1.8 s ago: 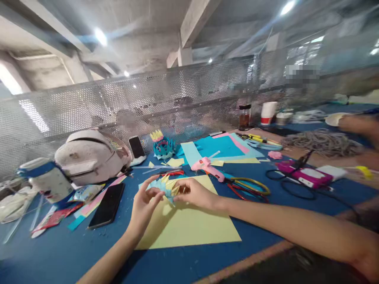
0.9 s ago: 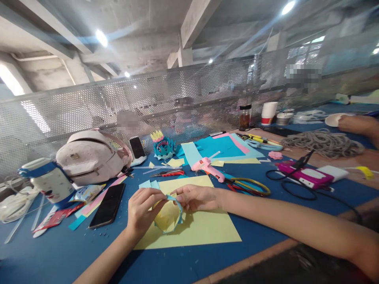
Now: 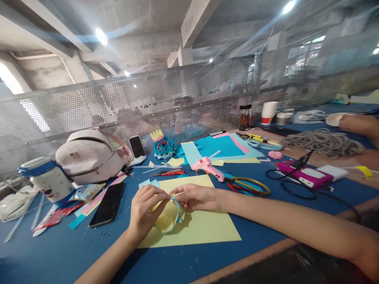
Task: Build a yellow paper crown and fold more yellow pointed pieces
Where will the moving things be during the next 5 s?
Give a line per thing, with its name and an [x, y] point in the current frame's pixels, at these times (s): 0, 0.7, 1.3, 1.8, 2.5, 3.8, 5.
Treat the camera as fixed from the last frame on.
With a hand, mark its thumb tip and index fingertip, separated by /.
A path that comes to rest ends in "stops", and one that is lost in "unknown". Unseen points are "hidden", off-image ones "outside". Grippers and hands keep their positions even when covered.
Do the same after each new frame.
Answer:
yellow and light blue paper crown: [169, 214] [166, 212] [167, 216] [166, 215] [167, 214] [168, 184] [169, 189]
left hand: [168, 196]/[171, 198] [162, 193]/[169, 189] [168, 196]/[170, 198] [168, 196]/[169, 200] [166, 195]/[168, 200] [163, 187]/[163, 186] [161, 189]/[163, 190]
right hand: [172, 198]/[169, 198] [174, 203]/[171, 193] [174, 204]/[172, 198] [172, 204]/[172, 198] [173, 203]/[173, 198] [176, 197]/[175, 193] [172, 207]/[172, 198]

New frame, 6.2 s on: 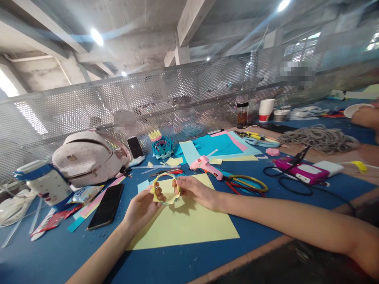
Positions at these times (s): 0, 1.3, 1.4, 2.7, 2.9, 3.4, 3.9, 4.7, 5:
yellow and light blue paper crown: [166, 189] [170, 197] [170, 197] [169, 198] [169, 198] [169, 198] [171, 197] [167, 189] [160, 180]
pink hot glue gun: [204, 165] [204, 165] [204, 165] [204, 165] [204, 165] [204, 165] [204, 165] [203, 164] [198, 160]
left hand: [155, 188]/[157, 185] [158, 189]/[155, 204] [159, 189]/[155, 204] [159, 189]/[155, 200] [159, 189]/[155, 200] [159, 189]/[155, 201] [159, 189]/[157, 200] [156, 187]/[160, 192] [148, 181]/[153, 180]
right hand: [176, 181]/[173, 188] [176, 181]/[180, 190] [176, 182]/[180, 191] [174, 183]/[177, 191] [175, 183]/[177, 192] [175, 183]/[177, 192] [174, 180]/[178, 188] [207, 174]/[210, 170] [196, 164]/[201, 169]

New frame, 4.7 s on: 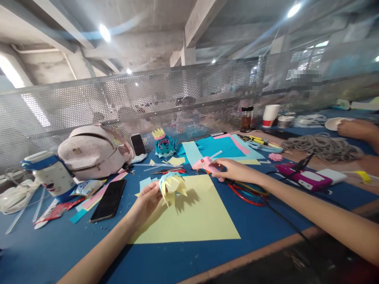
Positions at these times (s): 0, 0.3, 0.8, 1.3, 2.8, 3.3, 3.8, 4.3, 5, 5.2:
yellow and light blue paper crown: [172, 187] [164, 178] [165, 178] [166, 178] [167, 178] [166, 178] [167, 178] [166, 178] [159, 173] [159, 173]
pink hot glue gun: [207, 165] [202, 160] [189, 175] [188, 176] [188, 179] stops
left hand: [161, 184]/[164, 189] [153, 178]/[157, 177] [156, 178]/[159, 181] [158, 179]/[161, 182] [159, 179]/[162, 181] [158, 179]/[162, 180] [157, 179]/[161, 180] [157, 179]/[161, 179] [148, 175]/[152, 172] [147, 175]/[151, 172]
right hand: [211, 175]/[213, 171] [201, 164]/[205, 169] [188, 181]/[192, 187] [188, 182]/[191, 186] [187, 184]/[191, 187] [187, 184]/[192, 187] [187, 187]/[192, 188] [186, 187]/[192, 189] [189, 185]/[199, 186] [188, 187]/[199, 188]

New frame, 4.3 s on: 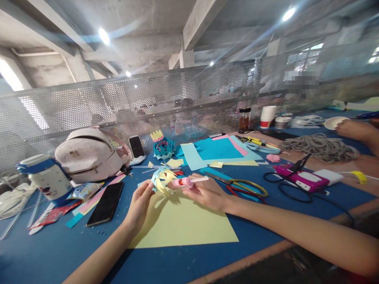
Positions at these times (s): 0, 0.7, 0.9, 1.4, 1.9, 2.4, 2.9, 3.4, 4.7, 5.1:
yellow and light blue paper crown: [163, 181] [156, 176] [156, 176] [158, 176] [160, 177] [159, 177] [153, 175] [156, 176] [153, 175] [149, 170]
pink hot glue gun: [184, 183] [185, 181] [185, 184] [185, 181] [185, 183] [184, 184] [186, 179] [185, 178] [200, 159] [201, 165]
left hand: [154, 182]/[158, 182] [145, 178]/[149, 175] [144, 178]/[149, 175] [149, 179]/[152, 178] [150, 180]/[154, 179] [149, 179]/[153, 179] [143, 176]/[147, 174] [145, 178]/[149, 176] [142, 177]/[146, 174] [138, 175]/[142, 172]
right hand: [184, 190]/[189, 191] [186, 187]/[196, 188] [185, 190]/[197, 190] [187, 187]/[198, 189] [185, 189]/[198, 190] [184, 191]/[198, 191] [187, 185]/[196, 187] [187, 185]/[196, 186] [198, 164]/[202, 170] [200, 170]/[209, 176]

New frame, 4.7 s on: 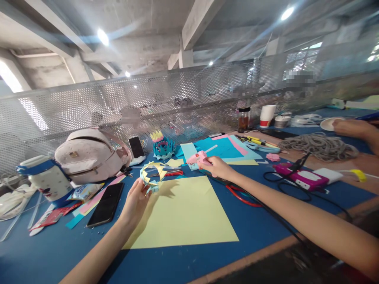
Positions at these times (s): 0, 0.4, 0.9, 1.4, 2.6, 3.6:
yellow and light blue paper crown: [153, 175] [149, 170] [126, 158] [128, 159] [151, 172] [155, 175]
pink hot glue gun: [200, 159] [201, 165] stops
small folded yellow paper point: hidden hidden [139, 198] [136, 202] [166, 179] [165, 173]
left hand: [142, 177]/[146, 175] [138, 175]/[142, 173] [114, 166]/[120, 163] [116, 166]/[122, 164] [141, 175]/[143, 178] [158, 188]/[154, 183]
right hand: [198, 164]/[201, 170] [200, 169]/[208, 175] [178, 202]/[177, 208] [138, 204]/[139, 198] [166, 177]/[163, 174] [168, 169]/[165, 171]

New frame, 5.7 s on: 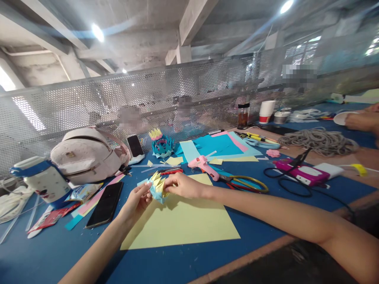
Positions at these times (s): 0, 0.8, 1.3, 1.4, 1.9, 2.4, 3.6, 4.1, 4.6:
yellow and light blue paper crown: [158, 187] [164, 184] [165, 189] [165, 189] [166, 190] [157, 182] [155, 179] [154, 180] [154, 183]
left hand: [149, 181]/[152, 179] [163, 191]/[158, 191] [161, 193]/[160, 190] [161, 193]/[160, 189] [162, 192]/[161, 193] [159, 191]/[160, 191] [152, 189]/[160, 188] [157, 188]/[160, 188] [158, 188]/[157, 195]
right hand: [164, 192]/[161, 196] [163, 181]/[163, 182] [164, 183]/[165, 185] [165, 184]/[166, 186] [162, 183]/[166, 186] [163, 180]/[167, 183] [166, 177]/[164, 180] [166, 181]/[165, 182] [161, 187]/[162, 187]

